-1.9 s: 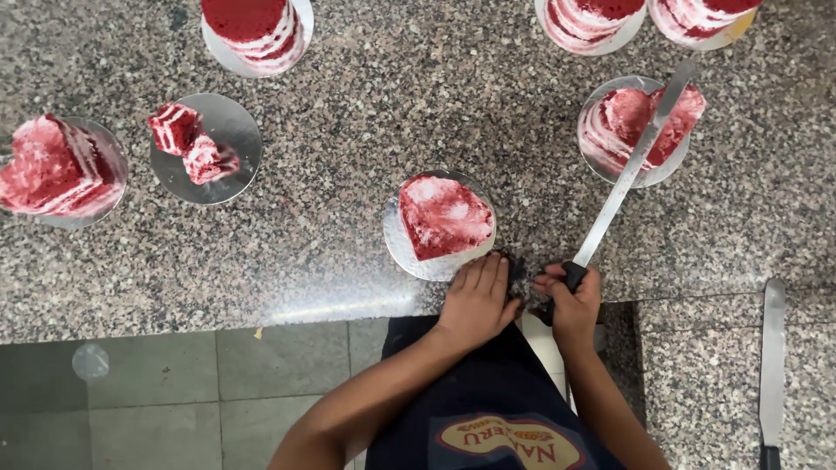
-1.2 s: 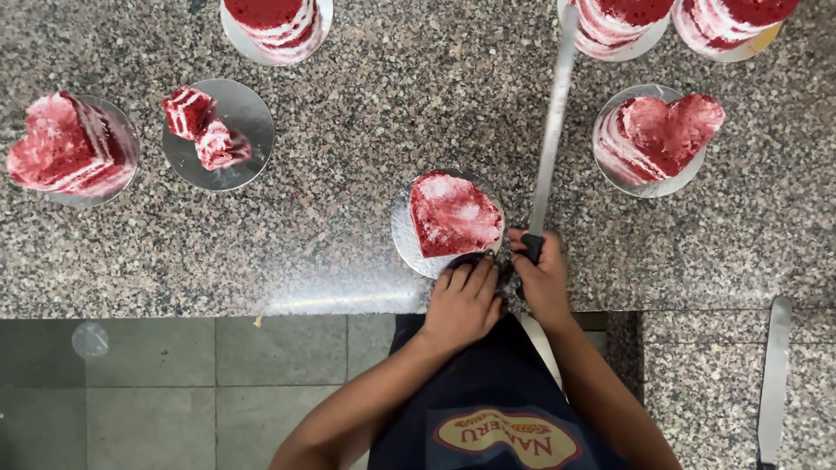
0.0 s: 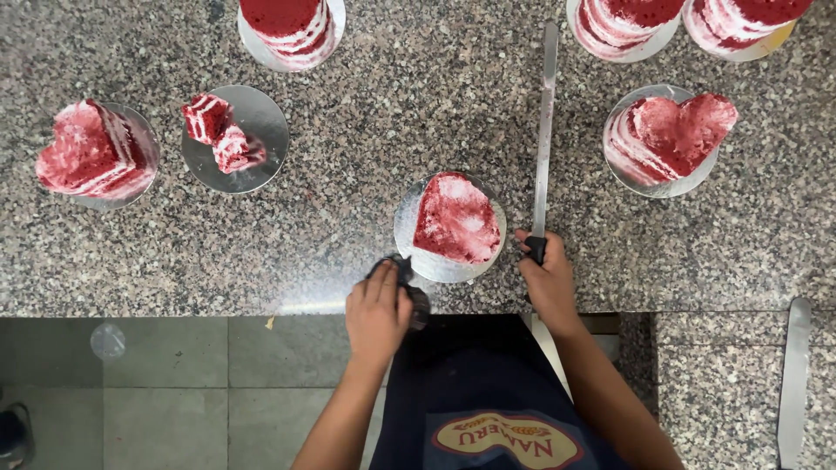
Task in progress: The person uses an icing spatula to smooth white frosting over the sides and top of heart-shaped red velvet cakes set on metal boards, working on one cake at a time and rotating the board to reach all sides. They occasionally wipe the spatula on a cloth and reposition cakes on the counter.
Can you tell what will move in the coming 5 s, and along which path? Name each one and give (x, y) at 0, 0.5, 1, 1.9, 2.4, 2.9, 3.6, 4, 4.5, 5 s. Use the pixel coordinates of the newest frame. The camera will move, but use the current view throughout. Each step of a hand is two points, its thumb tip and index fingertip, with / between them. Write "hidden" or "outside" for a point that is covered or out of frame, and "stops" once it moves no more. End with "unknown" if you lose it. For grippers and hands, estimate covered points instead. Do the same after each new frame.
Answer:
long black-handled knife: (543, 167) (574, 188) (547, 183) hidden hidden hidden (412, 216) (391, 203) (399, 203) (408, 201)
dark checked cloth: (405, 290) (301, 241) (318, 243) stops
left hand: (402, 291)/(394, 266) (337, 208)/(325, 181) (383, 211)/(399, 215) (397, 244)/(405, 235) (404, 209)/(406, 199) (411, 200)/(401, 194) (411, 205)/(398, 198) (418, 212)/(399, 200) (423, 216)/(400, 201) (423, 217)/(401, 200)
right hand: (523, 259)/(528, 235) (534, 271)/(542, 250) (524, 265)/(527, 235) unknown

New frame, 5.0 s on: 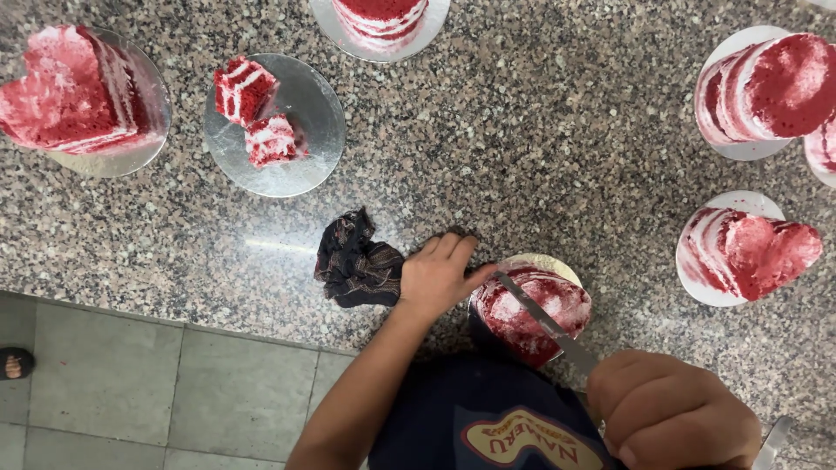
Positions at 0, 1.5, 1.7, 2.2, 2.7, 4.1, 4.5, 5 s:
long black-handled knife: (577, 354) (600, 362) (609, 368) (621, 370) (632, 375) (756, 417) (727, 374) (717, 363)
right hand: outside/(634, 460) (654, 451)/(669, 443) (657, 452)/(684, 449) (655, 438)/(694, 450) (698, 452)/(694, 439) outside outside (815, 415)/outside

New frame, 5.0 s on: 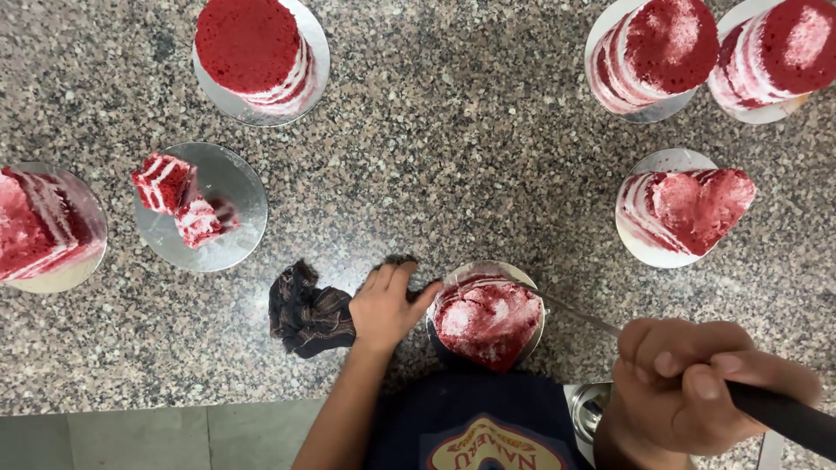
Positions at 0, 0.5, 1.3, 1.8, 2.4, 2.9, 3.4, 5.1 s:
long black-handled knife: (617, 333) (593, 334) (575, 348) (568, 352) (560, 361) (560, 380) (580, 375) hidden
wedge-shaped cake offcut: hidden hidden hidden hidden hidden hidden (470, 258) (202, 213)
left hand: (438, 283)/(413, 266) (439, 282)/(414, 265) (441, 281)/(415, 262) (441, 280)/(416, 262) (441, 281)/(414, 264) (463, 265)/(461, 248) (484, 285)/(478, 259) (217, 242)/(182, 224)
right hand: (704, 365)/(730, 364) (672, 381)/(705, 366) (634, 424)/(654, 408) (622, 433)/(635, 415) (623, 444)/(631, 426) (622, 458)/(626, 435) (645, 454)/(654, 449) unknown

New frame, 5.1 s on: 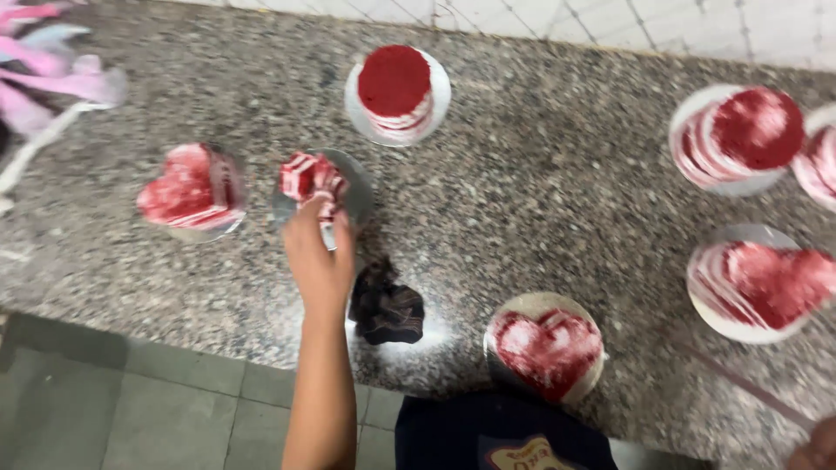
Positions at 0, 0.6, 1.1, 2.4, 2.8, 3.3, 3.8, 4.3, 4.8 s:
long black-handled knife: hidden (742, 389) (723, 390) (648, 356) (642, 362) (683, 378) (728, 328) (480, 164) (443, 163)
dark checked cloth: (387, 305) (397, 312) (397, 311) (396, 310) (396, 308) (395, 308) (397, 300) (403, 295) (404, 291)
wedge-shaped cake offcut: (323, 202) (329, 178) stops
small cake sliver: hidden hidden hidden hidden hidden (571, 303) (544, 271) (329, 209) hidden
left hand: (343, 218)/(322, 198) (410, 318)/(389, 287) (410, 314)/(391, 285) (410, 311)/(389, 283) (410, 310)/(389, 282) (409, 309)/(388, 282) (403, 306)/(386, 278) stops

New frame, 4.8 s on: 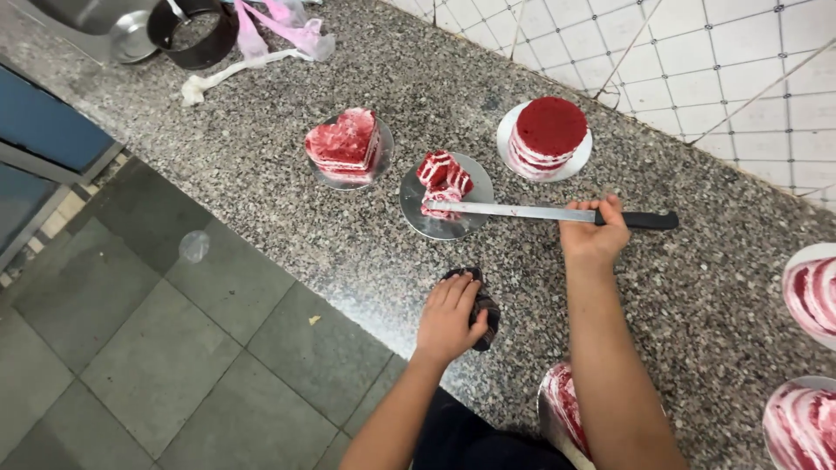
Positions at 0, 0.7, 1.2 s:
long black-handled knife: (555, 214) (674, 286) (633, 364)
dark checked cloth: (477, 307) (477, 304) (578, 373)
left hand: (484, 314)/(476, 283) (476, 298)/(470, 278) (592, 337)/(609, 324)
right hand: (603, 203)/(614, 200) (789, 278)/(771, 277) (725, 312)/(707, 317)

